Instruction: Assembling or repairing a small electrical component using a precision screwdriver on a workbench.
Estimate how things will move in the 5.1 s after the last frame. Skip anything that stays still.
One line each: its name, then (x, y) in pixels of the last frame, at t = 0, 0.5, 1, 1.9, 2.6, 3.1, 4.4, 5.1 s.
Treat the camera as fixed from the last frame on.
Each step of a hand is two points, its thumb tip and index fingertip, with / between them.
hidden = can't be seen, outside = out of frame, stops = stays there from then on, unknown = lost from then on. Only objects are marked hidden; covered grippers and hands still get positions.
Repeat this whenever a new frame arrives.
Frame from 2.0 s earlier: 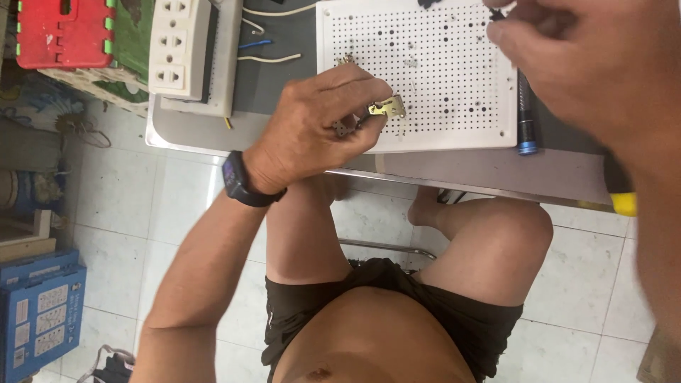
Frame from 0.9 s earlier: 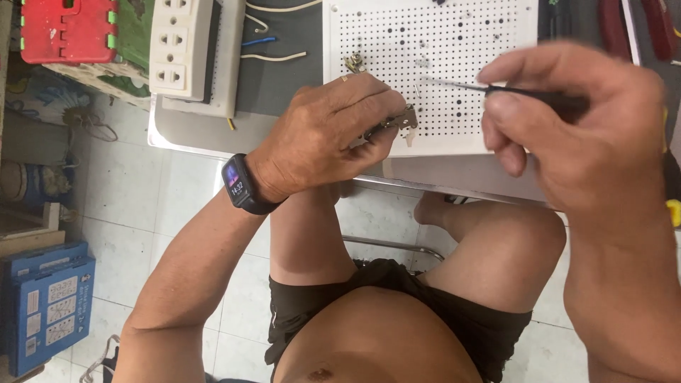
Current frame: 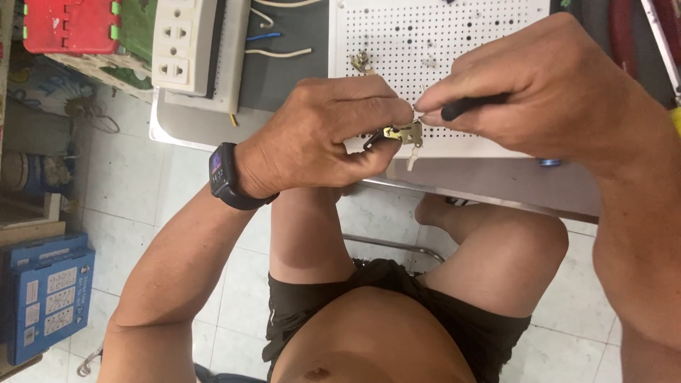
black precision screwdriver: (455, 109) (513, 81) (500, 117) (488, 106) (483, 72) (492, 73) (486, 70) (488, 94)
left hand: (385, 128)/(415, 119) (388, 133)/(415, 124) (386, 132)/(410, 121) (389, 129)/(409, 124) (394, 136)/(417, 132) (390, 131)/(412, 126) (395, 122)/(409, 105) (393, 115)/(403, 105)
right hand: (426, 114)/(423, 105) (478, 75)/(455, 75) (476, 100)/(474, 110) (462, 92)/(462, 105) (462, 32)/(456, 78) (498, 37)/(480, 70) (493, 34)/(471, 66) (483, 68)/(464, 91)

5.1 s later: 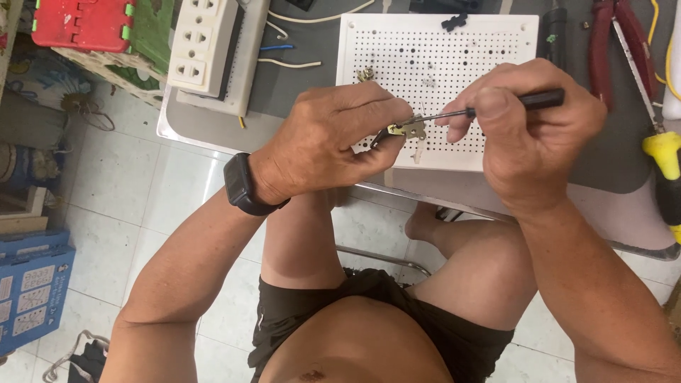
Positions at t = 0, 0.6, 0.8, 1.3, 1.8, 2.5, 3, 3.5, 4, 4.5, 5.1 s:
black precision screwdriver: (484, 110) (480, 107) (478, 106) (485, 110) (450, 152) (451, 148) (449, 143) (450, 141) (450, 142) (456, 139) (463, 151)
left hand: (397, 125)/(408, 116) (396, 130)/(409, 122) (397, 129)/(407, 121) (394, 133)/(401, 124) (392, 137)/(402, 127) (391, 132)/(392, 124) (393, 127)/(396, 110) (396, 121)/(409, 96) (391, 117)/(401, 111) (393, 127)/(404, 114) (389, 122)/(397, 126)
right hand: (482, 86)/(463, 107) (475, 86)/(461, 104) (481, 84)/(466, 99) (485, 90)/(473, 104) (402, 169)/(411, 115) (412, 142)/(423, 180) (411, 137)/(427, 171) (416, 134)/(435, 161) (414, 131)/(431, 156) (420, 129)/(427, 154) (408, 145)/(404, 117)

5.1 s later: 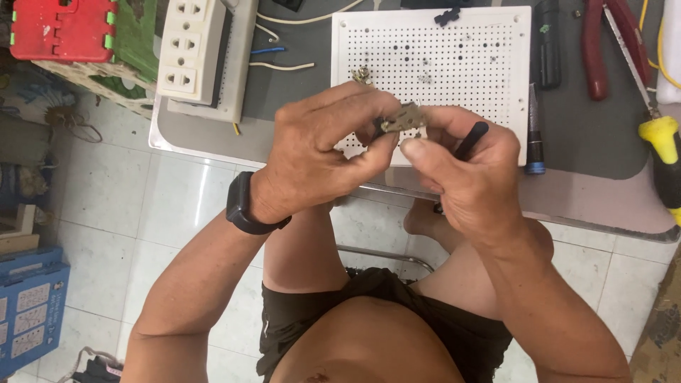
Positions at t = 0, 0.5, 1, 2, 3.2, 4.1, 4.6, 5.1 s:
small metal switch mechanism: (402, 119) (399, 122) (394, 117) (387, 120) (394, 117) stops
black precision screwdriver: (464, 147) (449, 145) (433, 159) (502, 144) (434, 157) (436, 140) (456, 139) (456, 140)
left hand: (389, 121)/(398, 125) (383, 120)/(402, 107) (375, 111)/(394, 100) (371, 115)/(395, 107) (376, 105)/(404, 100) (371, 108)/(398, 107) (379, 106)/(404, 106) (380, 110)/(402, 107)
right hand: (409, 143)/(403, 115) (406, 140)/(405, 157) (399, 135)/(377, 143) (492, 132)/(473, 111) (390, 153)/(401, 112) (394, 130)/(394, 129) (404, 125)/(413, 91) (398, 123)/(408, 103)

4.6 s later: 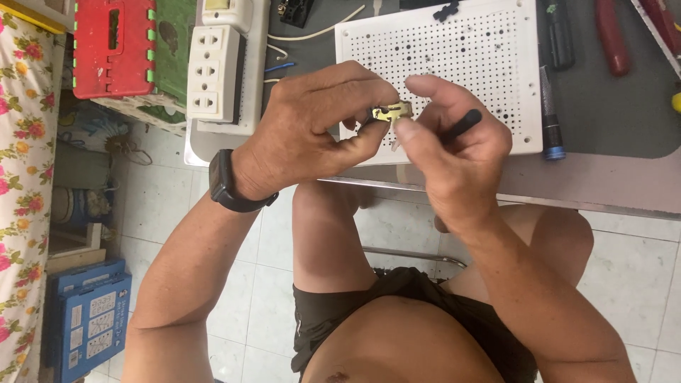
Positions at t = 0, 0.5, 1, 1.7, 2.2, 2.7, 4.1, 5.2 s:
small metal switch mechanism: (392, 112) (388, 112) (390, 119) (401, 126) (399, 130) (403, 128) (402, 108) (401, 115)
black precision screwdriver: (453, 131) (454, 132) (453, 129) (458, 146) (459, 146) (463, 151) (426, 178) (417, 176)
left hand: (373, 107)/(394, 104) (374, 111)/(393, 106) (373, 117)/(397, 110) (386, 125)/(409, 116) (392, 127)/(405, 123) (391, 124)/(410, 120) (389, 114)/(398, 107) (389, 122)/(398, 112)
right hand: (401, 122)/(406, 89) (396, 121)/(403, 101) (397, 127)/(404, 99) (407, 135)/(413, 112) (404, 138)/(409, 111) (409, 134)/(412, 116) (411, 157)/(407, 161) (409, 152)/(398, 157)

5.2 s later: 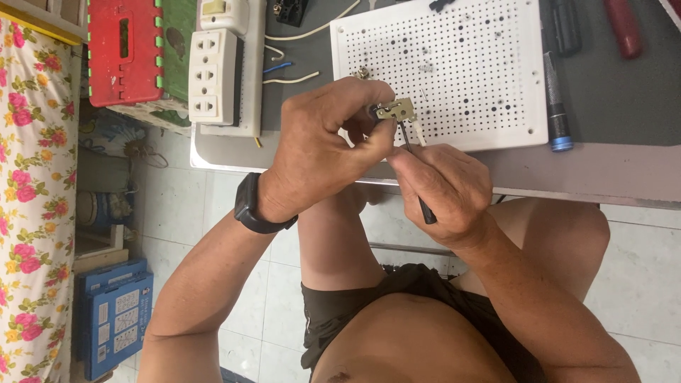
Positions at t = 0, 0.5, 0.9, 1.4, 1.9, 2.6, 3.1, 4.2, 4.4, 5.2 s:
small metal switch mechanism: (395, 111) (393, 112) (391, 115) (401, 115) (405, 119) (411, 120) (416, 114) (409, 117) (414, 120) (414, 126)
black precision screwdriver: (415, 172) (468, 192) (448, 156) (433, 172) (440, 176) (439, 177) (440, 173) (437, 165) (439, 167) (444, 175)
left hand: (383, 118)/(392, 108) (379, 115)/(388, 109) (380, 121)/(388, 110) (390, 124)/(396, 109) (387, 125)/(395, 113) (395, 121)/(399, 114) (404, 126)/(402, 103) (394, 124)/(400, 104) (397, 125)/(404, 110) (393, 142)/(415, 130)
right hand: (407, 147)/(395, 154) (454, 183)/(434, 170) (409, 140)/(417, 106) (420, 124)/(416, 111) (428, 127)/(428, 133) (426, 125)/(428, 141) (428, 122)/(430, 140) (430, 118)/(430, 157) (432, 123)/(438, 166) (429, 132)/(436, 162)

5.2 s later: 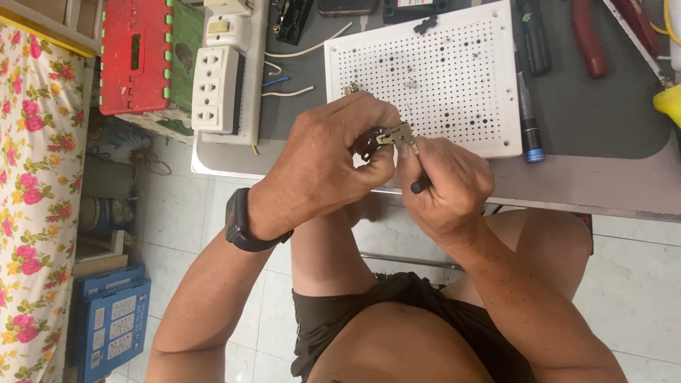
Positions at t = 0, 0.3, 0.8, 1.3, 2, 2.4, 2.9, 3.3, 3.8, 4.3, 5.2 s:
small metal switch mechanism: (395, 136) (390, 139) (392, 142) (390, 147) (390, 144) (388, 139) (387, 140) (370, 128) stops
black precision screwdriver: (424, 182) (423, 183) (423, 185) (420, 191) (423, 185) (420, 181) (421, 186) (434, 159) (437, 55) (441, 59) (450, 67)
left hand: (375, 151)/(393, 140) (372, 147)/(393, 140) (365, 144)/(394, 141) (364, 148)/(393, 140) (365, 149)/(388, 145) (367, 145)/(386, 137) (365, 145)/(386, 140) (362, 132)/(378, 130) (353, 139)/(364, 130) (354, 142)/(368, 128) (355, 140)/(370, 126)
right hand: (409, 142)/(417, 170) (407, 141)/(408, 160) (410, 144)/(411, 160) (410, 147)/(411, 160) (406, 147)/(408, 150) (401, 144)/(404, 149) (405, 143)/(407, 152) (424, 163)/(419, 131) (435, 70)/(449, 69) (449, 97)/(442, 103) (383, 113)/(377, 115)

